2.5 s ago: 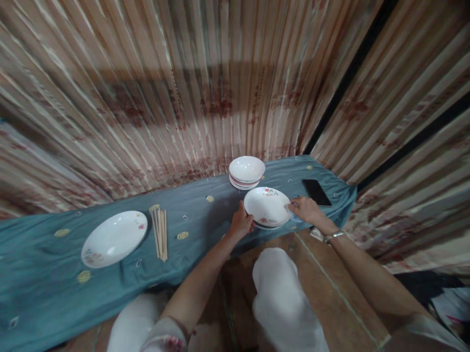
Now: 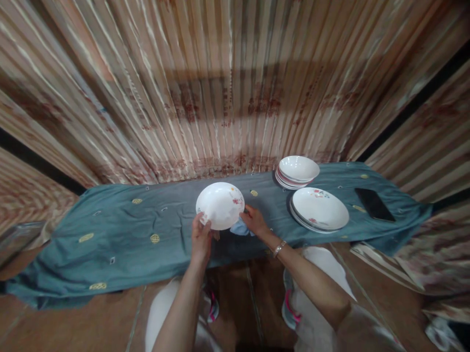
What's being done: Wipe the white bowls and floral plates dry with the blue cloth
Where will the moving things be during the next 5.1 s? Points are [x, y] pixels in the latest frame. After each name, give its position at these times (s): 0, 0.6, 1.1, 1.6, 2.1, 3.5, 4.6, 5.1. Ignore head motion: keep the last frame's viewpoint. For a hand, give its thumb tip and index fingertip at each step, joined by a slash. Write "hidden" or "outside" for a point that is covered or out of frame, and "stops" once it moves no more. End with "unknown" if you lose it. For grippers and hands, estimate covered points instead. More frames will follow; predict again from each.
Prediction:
white floral plate: [220, 205] [251, 207] [250, 207] [252, 204] [254, 202] [252, 201] [258, 198] [257, 201]
blue cloth: [239, 228] [273, 233] [257, 207] [257, 216] [241, 217] [255, 215] [238, 196] [251, 194]
left hand: [209, 220]/[201, 214] [235, 219]/[230, 216] [236, 217]/[229, 213] [238, 211]/[232, 205] [238, 208]/[230, 201] [239, 206]/[230, 200] [242, 207]/[237, 200] [243, 209]/[236, 201]
right hand: [241, 214]/[238, 215] [266, 217]/[268, 226] [263, 209]/[259, 199] [263, 218]/[257, 216] [250, 226]/[235, 213] [260, 218]/[254, 214] [240, 209]/[232, 195] [255, 193]/[250, 186]

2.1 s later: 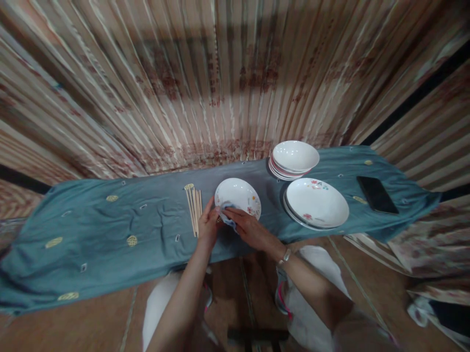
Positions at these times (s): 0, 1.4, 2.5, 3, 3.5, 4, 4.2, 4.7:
white floral plate: [238, 202] [237, 201] [242, 199] [242, 204] [238, 202] [229, 195] [227, 193] [235, 196]
blue cloth: [227, 215] [244, 210] [222, 193] [240, 187] [250, 197] [248, 203] [247, 209] [254, 203]
left hand: [222, 207]/[216, 197] [223, 204]/[216, 195] [226, 207]/[222, 195] [227, 209]/[221, 197] [223, 207]/[216, 196] [216, 202]/[205, 193] [216, 203]/[206, 194] [221, 207]/[221, 208]
right hand: [237, 225]/[221, 211] [250, 214]/[243, 210] [225, 207]/[215, 192] [244, 186]/[239, 178] [256, 195]/[255, 190] [249, 203]/[252, 209] [246, 206]/[247, 211] [255, 199]/[257, 203]

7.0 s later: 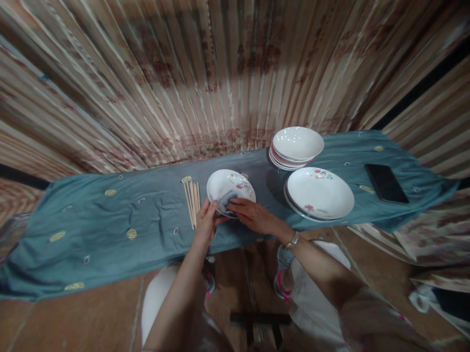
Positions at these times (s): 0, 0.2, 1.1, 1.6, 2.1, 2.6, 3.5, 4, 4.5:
blue cloth: [227, 202] [221, 200] [236, 191] [235, 215] [227, 220] [248, 217] [221, 189] [234, 185] [236, 202]
right hand: [236, 214]/[224, 209] [228, 212]/[214, 205] [242, 198]/[236, 189] [235, 215]/[229, 214] [225, 220]/[219, 216] [245, 216]/[239, 216] [224, 196]/[218, 181] [237, 192]/[233, 180] [240, 210]/[235, 199]

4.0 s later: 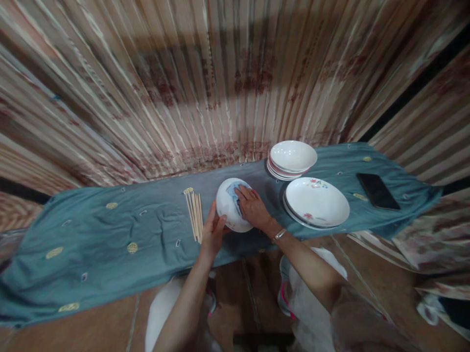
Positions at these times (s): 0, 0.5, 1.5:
blue cloth: [236, 196] [238, 212] [238, 203]
right hand: [239, 202]/[234, 190] [242, 220]/[237, 209] [242, 211]/[237, 196]

